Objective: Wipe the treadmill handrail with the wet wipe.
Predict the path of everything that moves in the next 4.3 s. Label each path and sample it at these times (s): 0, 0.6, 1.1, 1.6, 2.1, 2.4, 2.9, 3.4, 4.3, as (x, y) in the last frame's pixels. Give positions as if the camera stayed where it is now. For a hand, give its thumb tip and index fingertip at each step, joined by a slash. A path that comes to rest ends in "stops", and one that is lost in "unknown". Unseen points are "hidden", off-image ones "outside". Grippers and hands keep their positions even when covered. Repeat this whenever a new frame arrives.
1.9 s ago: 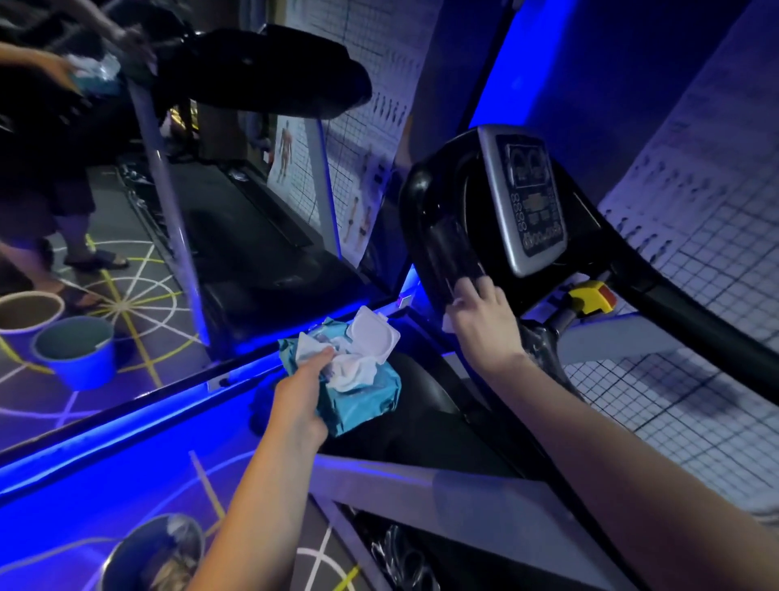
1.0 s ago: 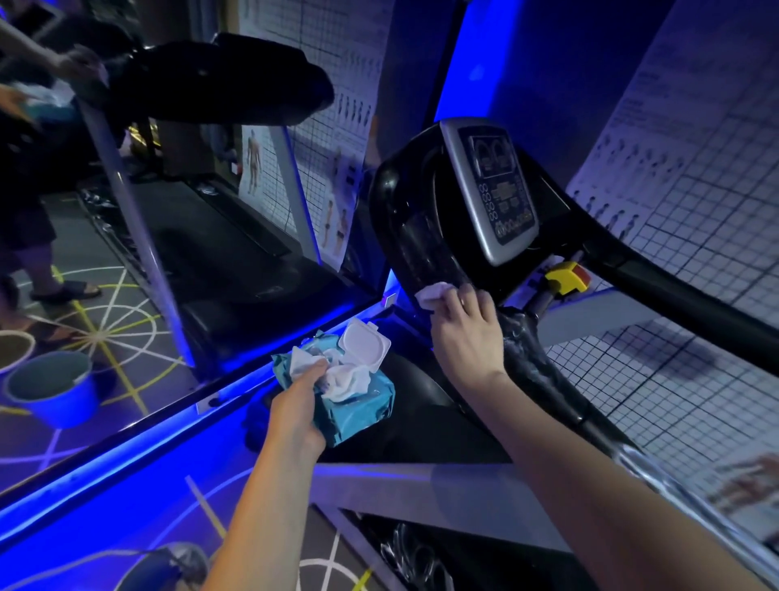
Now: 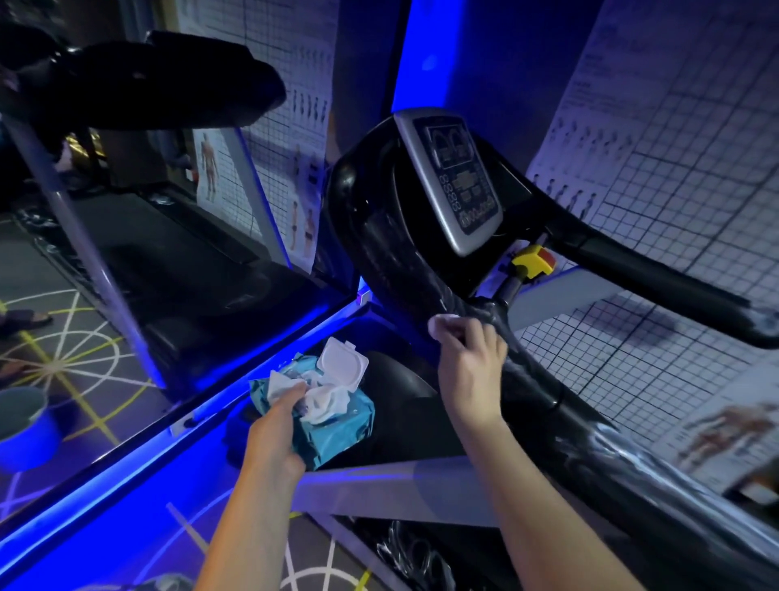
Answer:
teal wet wipe pack: (323, 412) (345, 407) (337, 402) (368, 405) (361, 403) (347, 403) (340, 397) (368, 405) (336, 416)
small crumpled white wet wipe: (442, 327) (487, 379) (492, 358) (524, 373) (527, 371) (478, 338) (503, 361) (483, 326) (440, 284)
larger white wet wipe: (320, 402) (344, 398) (336, 394) (367, 397) (360, 395) (349, 397) (340, 387) (368, 395) (335, 408)
left hand: (312, 385)/(315, 391) (338, 382)/(335, 388) (328, 379)/(325, 388) (363, 380)/(361, 388) (358, 381)/(357, 387) (345, 381)/(343, 388) (333, 375)/(335, 375) (358, 382)/(356, 392) (323, 395)/(321, 396)
right hand: (451, 351)/(443, 327) (489, 388)/(489, 371) (492, 374)/(483, 361) (522, 388)/(523, 373) (527, 385)/(529, 377) (474, 358)/(476, 343) (503, 382)/(507, 376) (498, 342)/(486, 338) (462, 286)/(435, 287)

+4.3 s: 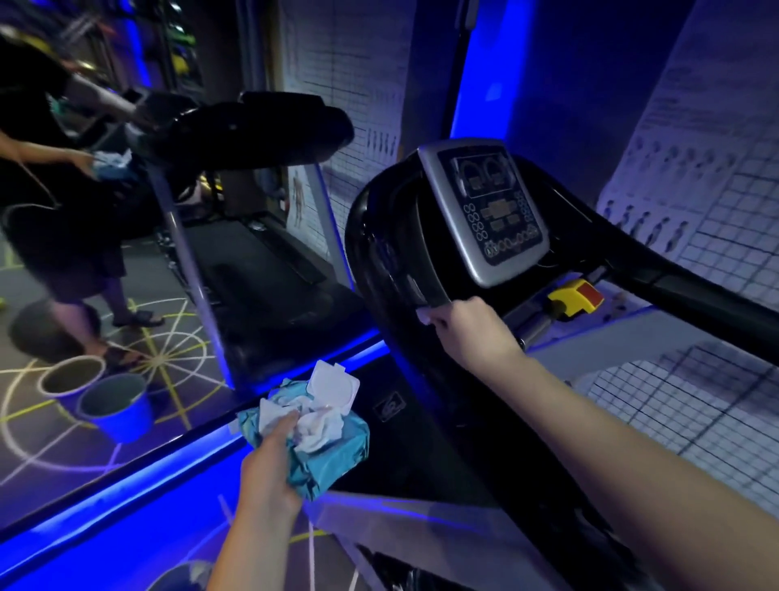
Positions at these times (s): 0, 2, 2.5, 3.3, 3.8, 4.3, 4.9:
teal wet wipe pack: (315, 436) (380, 487) (371, 477) (367, 463) (346, 460) (350, 448) (340, 452)
small crumpled white wet wipe: (425, 316) (494, 390) (495, 354) (499, 387) (495, 339) (497, 381) (475, 370)
larger white wet wipe: (315, 428) (378, 475) (369, 464) (368, 453) (345, 451) (350, 439) (341, 443)
left hand: (303, 414)/(307, 414) (364, 455)/(358, 468) (359, 449)/(355, 457) (355, 434)/(354, 435) (334, 434)/(336, 435) (340, 422)/(343, 422) (330, 426)/(335, 427)
right hand: (446, 319)/(421, 318) (498, 386)/(483, 381) (510, 360)/(495, 353) (504, 389)/(498, 385) (514, 345)/(499, 340) (497, 375)/(490, 370) (496, 367)/(467, 366)

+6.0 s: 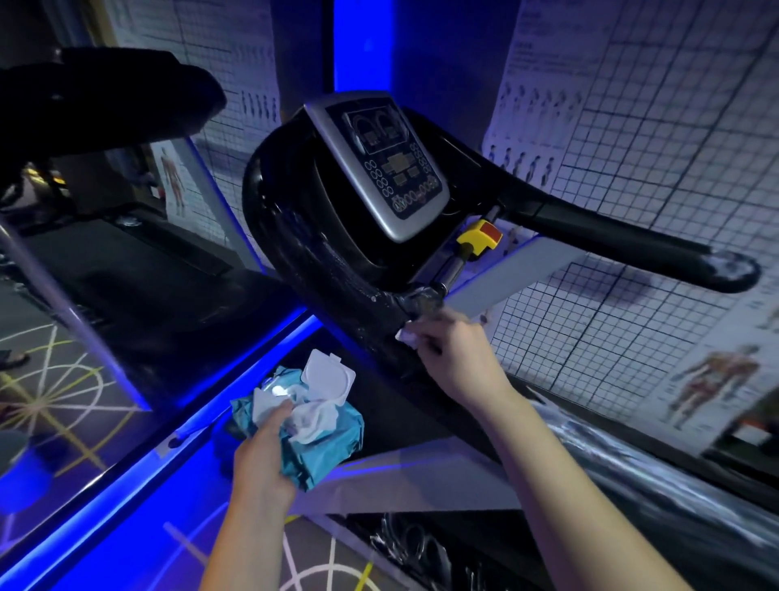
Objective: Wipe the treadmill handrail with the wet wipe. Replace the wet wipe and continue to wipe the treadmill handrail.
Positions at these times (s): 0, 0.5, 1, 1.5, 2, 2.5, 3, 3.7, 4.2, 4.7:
teal wet wipe pack: (309, 428) (264, 438) (251, 434) (353, 495) outside outside outside outside outside (339, 587)
small crumpled white wet wipe: (408, 335) (399, 285) (408, 339) (471, 491) outside (581, 552) (581, 552) hidden hidden hidden
larger white wet wipe: (309, 419) (264, 429) (251, 425) (354, 487) outside outside outside outside outside outside
left hand: (297, 403)/(296, 403) (252, 413)/(252, 425) (239, 409)/(236, 420) (348, 464)/(348, 457) outside/(480, 590) outside (449, 567)/(444, 567) (402, 552)/(410, 564) outside (351, 536)/(347, 530)
right hand: (416, 341)/(403, 340) (400, 295)/(384, 285) (395, 337)/(370, 332) (474, 506)/(470, 504) outside outside outside outside outside outside/(516, 565)

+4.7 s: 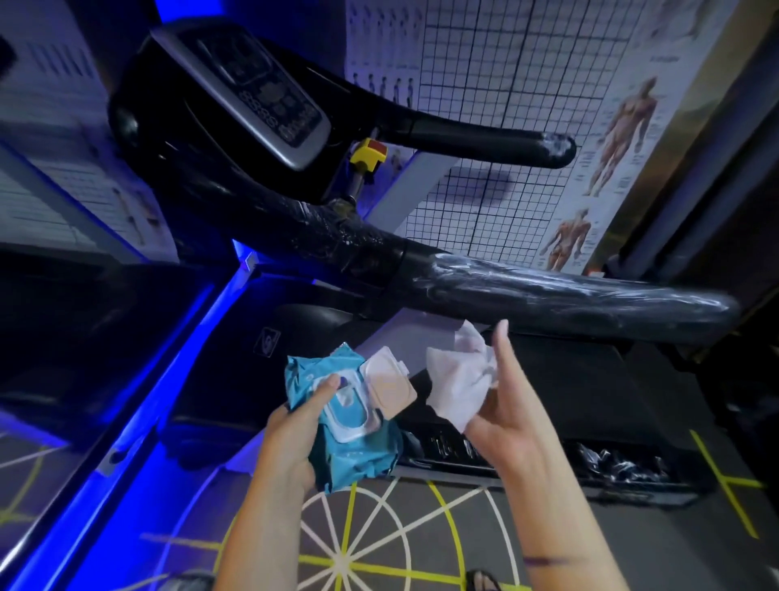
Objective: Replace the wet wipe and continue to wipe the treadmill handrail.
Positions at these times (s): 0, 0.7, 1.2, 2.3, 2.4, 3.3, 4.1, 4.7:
teal wet wipe pack: (346, 417) (294, 374) (283, 355) (194, 315) (201, 306) (222, 328) (221, 332) (240, 336)
larger white wet wipe: (460, 375) (365, 248) (326, 203) (227, 157) (242, 168) (220, 174) (212, 195) (201, 143)
left hand: (343, 378)/(338, 384) (269, 351)/(263, 363) (255, 335)/(253, 349) (164, 289)/(159, 301) (171, 279)/(163, 296) (189, 307)/(190, 324) (187, 312)/(183, 322) (209, 317)/(207, 327)
right hand: (497, 326)/(458, 327) (384, 226)/(361, 214) (334, 202)/(318, 189) (270, 178)/(229, 169) (283, 184)/(245, 180) (250, 171)/(224, 185) (245, 183)/(235, 213) (227, 147)/(200, 145)

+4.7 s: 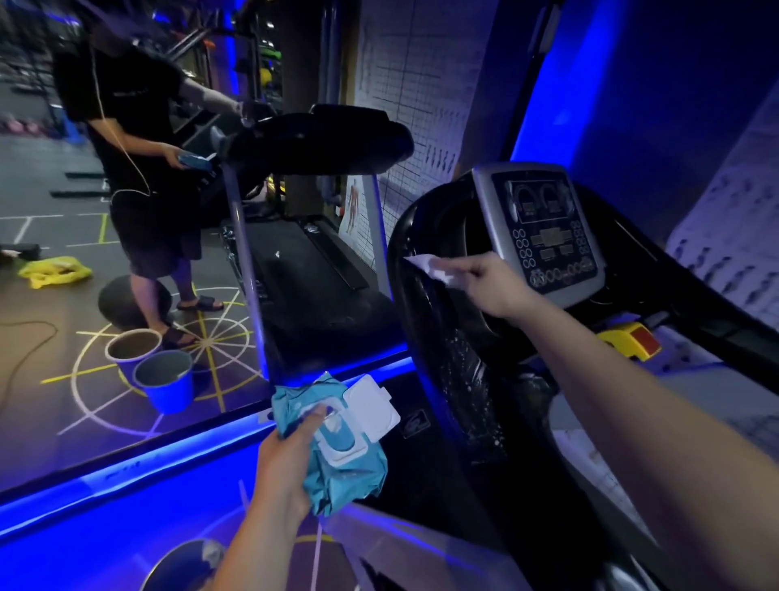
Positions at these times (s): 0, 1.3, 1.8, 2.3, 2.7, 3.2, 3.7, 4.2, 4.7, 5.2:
teal wet wipe pack: (336, 442) (359, 455) (351, 447) (342, 453) (344, 434) (341, 419) (353, 421) (347, 417) (365, 423) (365, 434)
larger white wet wipe: (431, 267) (450, 305) (456, 360) (484, 436) (507, 464) (525, 484) (453, 428) (490, 432) (530, 472) (481, 430)
left hand: (327, 408)/(324, 412) (352, 418)/(350, 422) (349, 414)/(344, 417) (340, 416)/(335, 418) (345, 398)/(339, 398) (342, 389)/(339, 388) (353, 391)/(351, 393) (350, 388)/(348, 388) (369, 394)/(366, 396) (376, 404)/(371, 406)
right hand: (451, 279)/(429, 268) (454, 317)/(439, 303) (425, 424)/(428, 378) (458, 494)/(474, 428) (449, 509)/(478, 438) (479, 531)/(493, 448) (448, 448)/(447, 419) (494, 447)/(501, 436) (533, 486)/(546, 477) (490, 446)/(497, 424)

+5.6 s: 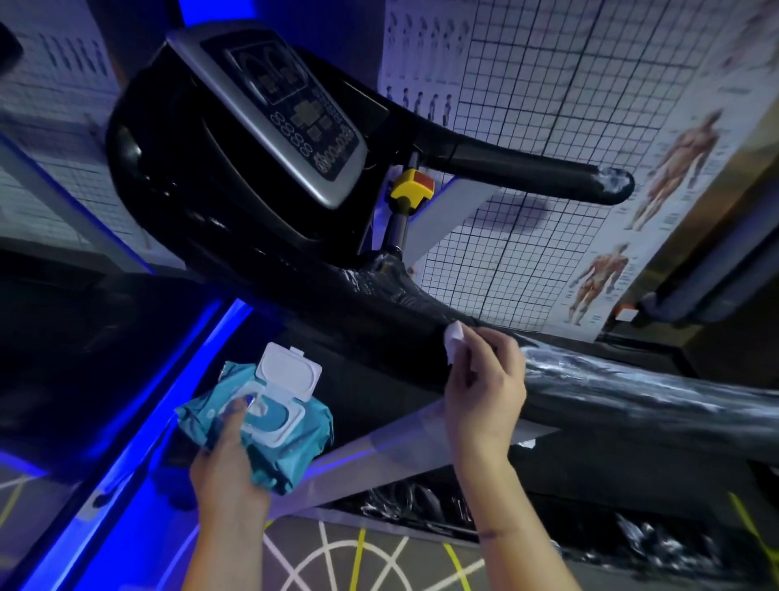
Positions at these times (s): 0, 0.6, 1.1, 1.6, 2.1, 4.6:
teal wet wipe pack: (264, 422) (247, 434) (193, 294) (254, 371) (238, 373) (327, 425)
larger white wet wipe: (454, 339) (411, 326) (463, 341) (431, 303) (415, 300) (453, 306)
left hand: (246, 394)/(238, 397) (228, 400)/(214, 390) (166, 260)/(149, 254) (230, 343)/(227, 345) (212, 348)/(208, 351) (294, 431)/(303, 422)
right hand: (466, 343)/(463, 329) (421, 332)/(419, 312) (473, 345)/(468, 337) (435, 302)/(431, 305) (426, 306)/(413, 302) (459, 303)/(452, 306)

